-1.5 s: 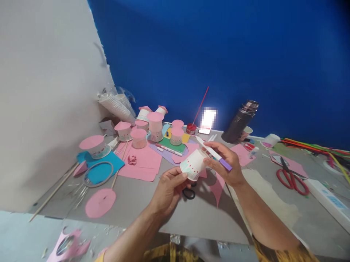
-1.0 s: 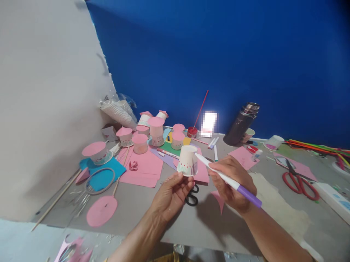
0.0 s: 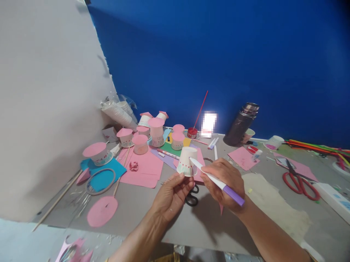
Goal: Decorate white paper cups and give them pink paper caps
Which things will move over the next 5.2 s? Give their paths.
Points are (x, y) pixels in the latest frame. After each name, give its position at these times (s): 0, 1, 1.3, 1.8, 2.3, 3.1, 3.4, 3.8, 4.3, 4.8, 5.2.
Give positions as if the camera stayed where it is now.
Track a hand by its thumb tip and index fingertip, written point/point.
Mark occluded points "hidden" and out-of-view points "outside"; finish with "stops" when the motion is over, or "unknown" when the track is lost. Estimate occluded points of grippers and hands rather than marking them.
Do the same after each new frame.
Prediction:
decorated white paper cup: (187, 162) (186, 162) (186, 162) (187, 162) (186, 162) (187, 162) (187, 163) (187, 162) (192, 166) (199, 169) (198, 169)
purple and white marker: (218, 182) (222, 179) (222, 179) (218, 183) (221, 179) (224, 179) (221, 179) (221, 179) (219, 153) stops
right hand: (204, 173)/(201, 173) (208, 170)/(205, 170) (209, 171)/(204, 172) (204, 175)/(200, 176) (208, 172)/(204, 174) (209, 171)/(206, 172) (208, 170)/(204, 172) (208, 172)/(205, 173) (212, 155)/(208, 144) (207, 159)/(205, 148) (208, 160)/(206, 148)

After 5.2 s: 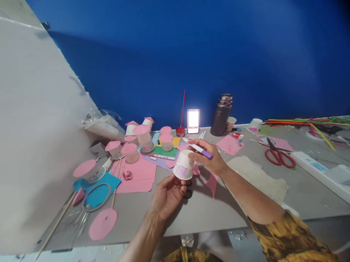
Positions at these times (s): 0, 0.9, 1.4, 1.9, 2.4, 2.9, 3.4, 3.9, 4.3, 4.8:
decorated white paper cup: (184, 164) (178, 160) (177, 161) (178, 162) stops
purple and white marker: (198, 148) (214, 143) (203, 156) (203, 155) (205, 154) (203, 157) (204, 157) (204, 157) (203, 158) (206, 156)
left hand: (177, 175)/(179, 174) (171, 172)/(170, 171) (170, 173)/(170, 172) (171, 174)/(170, 174) stops
right hand: (189, 155)/(189, 144) (204, 142)/(198, 141) (193, 155)/(192, 156) (193, 155)/(192, 156) (195, 153)/(193, 155) (194, 156)/(192, 157) (194, 156)/(192, 158) (194, 156)/(192, 158) (192, 158)/(190, 159) (195, 156)/(193, 157)

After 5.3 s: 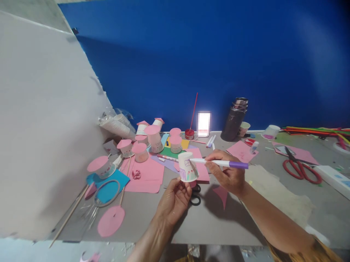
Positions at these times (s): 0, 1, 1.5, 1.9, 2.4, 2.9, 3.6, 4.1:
right hand: (208, 161)/(205, 162) (208, 163)/(206, 167) (204, 167)/(202, 169) (209, 162)/(207, 165) (209, 162)/(206, 165) (209, 162)/(207, 164) (209, 162)/(207, 165) (209, 161)/(207, 162)

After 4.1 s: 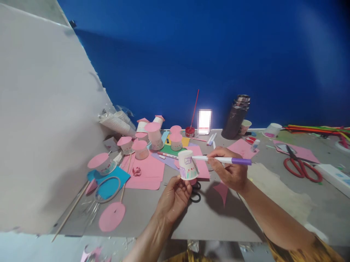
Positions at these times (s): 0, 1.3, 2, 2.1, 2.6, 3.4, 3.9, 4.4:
decorated white paper cup: (188, 165) (188, 164) (188, 164) (189, 165) (188, 164) (188, 164) (188, 165) (178, 158)
purple and white marker: (222, 160) (220, 162) (221, 161) (220, 162) (217, 164) (223, 162) (227, 155) (211, 151)
left hand: (181, 177)/(180, 177) (182, 176)/(181, 176) (182, 176)/(181, 177) (182, 176)/(181, 176) (182, 176)/(181, 176) (181, 176)/(180, 177) (180, 177)/(179, 178) (170, 170)/(170, 170)
right hand: (210, 158)/(208, 159) (208, 160)/(205, 162) (209, 159)/(207, 161) (208, 160)/(206, 163) (206, 163)/(204, 165) (211, 159)/(209, 163) (214, 152)/(211, 153) (214, 155)/(204, 146)

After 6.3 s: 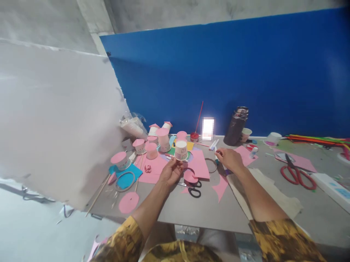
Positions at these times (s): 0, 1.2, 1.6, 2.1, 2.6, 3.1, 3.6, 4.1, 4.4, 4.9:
decorated white paper cup: (181, 151) (173, 147) (175, 149) (175, 150) (174, 151) (173, 151) (176, 150) (184, 153) (187, 160) (190, 163)
white and blue glue tube: (254, 151) (254, 151) (254, 151) (254, 151) (254, 151) (254, 151) (254, 151) (247, 138) (206, 155) (206, 159)
left hand: (177, 157)/(175, 157) (170, 155)/(169, 155) (171, 157)/(169, 155) (171, 157)/(170, 155) (170, 156)/(169, 156) (171, 157)/(169, 157) (171, 157)/(171, 155) (176, 159)/(176, 158) (179, 159)/(179, 159) (183, 161)/(183, 164)
right hand: (217, 152)/(218, 153) (192, 181)/(193, 179) (192, 177)/(193, 177) (188, 179)/(189, 178) (187, 174)/(189, 175) (192, 165)/(192, 167) (259, 141)/(262, 141) (239, 139)/(240, 138) (206, 156)/(204, 153) (204, 159)/(204, 159)

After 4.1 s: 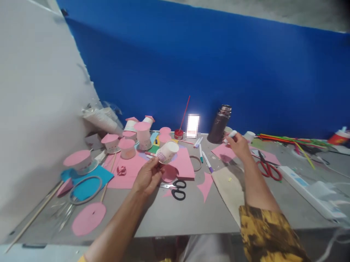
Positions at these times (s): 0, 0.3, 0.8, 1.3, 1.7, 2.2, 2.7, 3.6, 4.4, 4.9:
decorated white paper cup: (167, 152) (171, 160) (175, 163) (176, 164) (172, 159) (174, 163) (175, 165) (180, 171) (177, 166) (177, 165)
white and blue glue tube: (231, 136) (193, 153) (193, 156) (197, 154) (195, 156) (191, 164) (195, 168) (198, 159) (199, 156) (198, 151)
left hand: (158, 159)/(158, 158) (162, 158)/(162, 159) (167, 161)/(166, 165) (168, 162)/(167, 167) (164, 160)/(165, 161) (168, 162)/(167, 166) (169, 163)/(167, 168) (171, 167)/(171, 171) (168, 165)/(168, 167) (167, 164)/(169, 165)
right hand: (224, 137)/(223, 137) (193, 154)/(191, 150) (192, 157)/(192, 157) (196, 154)/(196, 156) (194, 156)/(194, 158) (187, 163)/(186, 162) (189, 167)/(189, 169) (194, 161)/(192, 159) (197, 157)/(196, 158) (196, 152)/(196, 152)

